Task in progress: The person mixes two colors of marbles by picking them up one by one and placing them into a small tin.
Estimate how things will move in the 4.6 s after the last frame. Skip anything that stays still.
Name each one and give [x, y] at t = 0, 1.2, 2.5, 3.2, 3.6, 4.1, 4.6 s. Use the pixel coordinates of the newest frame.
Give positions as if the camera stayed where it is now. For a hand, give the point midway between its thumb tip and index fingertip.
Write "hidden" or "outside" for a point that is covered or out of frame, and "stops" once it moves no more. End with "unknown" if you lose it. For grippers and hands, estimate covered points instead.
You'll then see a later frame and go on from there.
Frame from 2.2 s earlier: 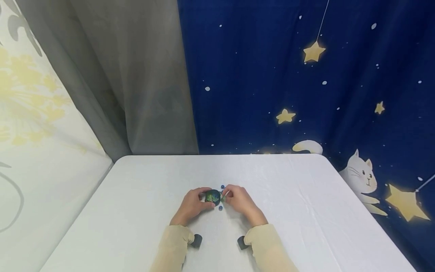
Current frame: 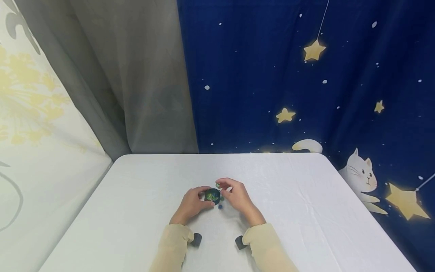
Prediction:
right hand: [215, 187] [217, 186] [219, 196] [219, 200] stops

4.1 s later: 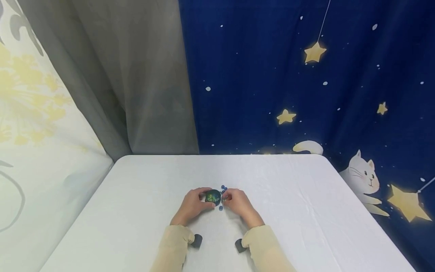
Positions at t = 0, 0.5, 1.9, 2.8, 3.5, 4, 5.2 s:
green glass marble: [224, 200] [224, 200] [223, 188] [218, 185] hidden hidden hidden
right hand: [219, 201] [220, 201] [218, 187] [214, 187] [215, 188] [215, 188] [218, 203]

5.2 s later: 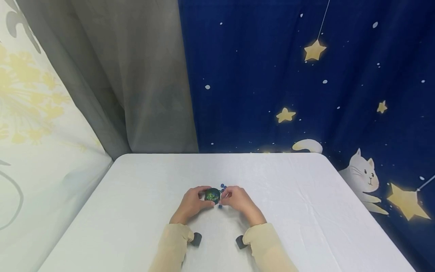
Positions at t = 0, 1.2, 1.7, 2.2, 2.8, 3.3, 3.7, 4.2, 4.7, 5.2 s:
blue glass marble: [220, 206] [220, 206] [221, 204] [222, 197] [223, 190] [221, 186] [218, 184] [217, 184] hidden hidden
right hand: [217, 202] [216, 208] [217, 204] [219, 200] [220, 191] [217, 188] [215, 188] [214, 188] [214, 187] [218, 188]

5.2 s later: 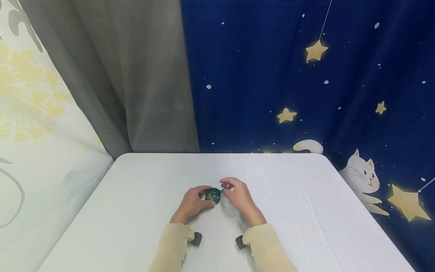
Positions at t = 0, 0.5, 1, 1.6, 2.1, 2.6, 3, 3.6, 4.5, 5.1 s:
blue glass marble: [223, 190] [223, 190] [223, 190] [224, 191] [228, 194] [227, 196] [226, 191] [224, 186] [219, 183] [214, 184]
right hand: [218, 187] [221, 191] [221, 193] [220, 195] [222, 198] [222, 199] [221, 193] [219, 188] [215, 186] [215, 185]

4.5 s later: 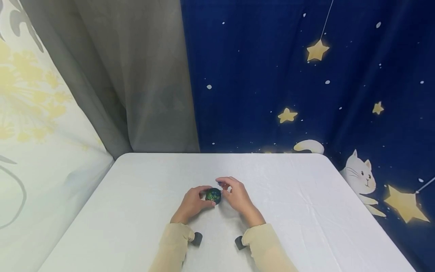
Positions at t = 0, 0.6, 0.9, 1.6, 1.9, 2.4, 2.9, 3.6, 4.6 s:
right hand: [215, 186] [215, 185] [216, 185] [219, 187] [219, 192] [218, 194] stops

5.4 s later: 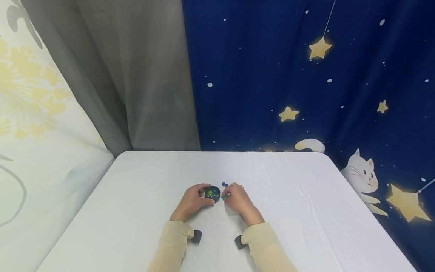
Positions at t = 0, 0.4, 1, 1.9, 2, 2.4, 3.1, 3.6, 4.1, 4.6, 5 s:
green glass marble: [224, 196] [224, 192] [224, 186] [220, 184] [220, 184] [218, 183] hidden hidden hidden hidden hidden
right hand: [221, 199] [220, 192] [221, 186] [214, 185] [214, 184] [213, 184] [216, 182] [218, 182] [220, 179] [220, 180] [222, 183]

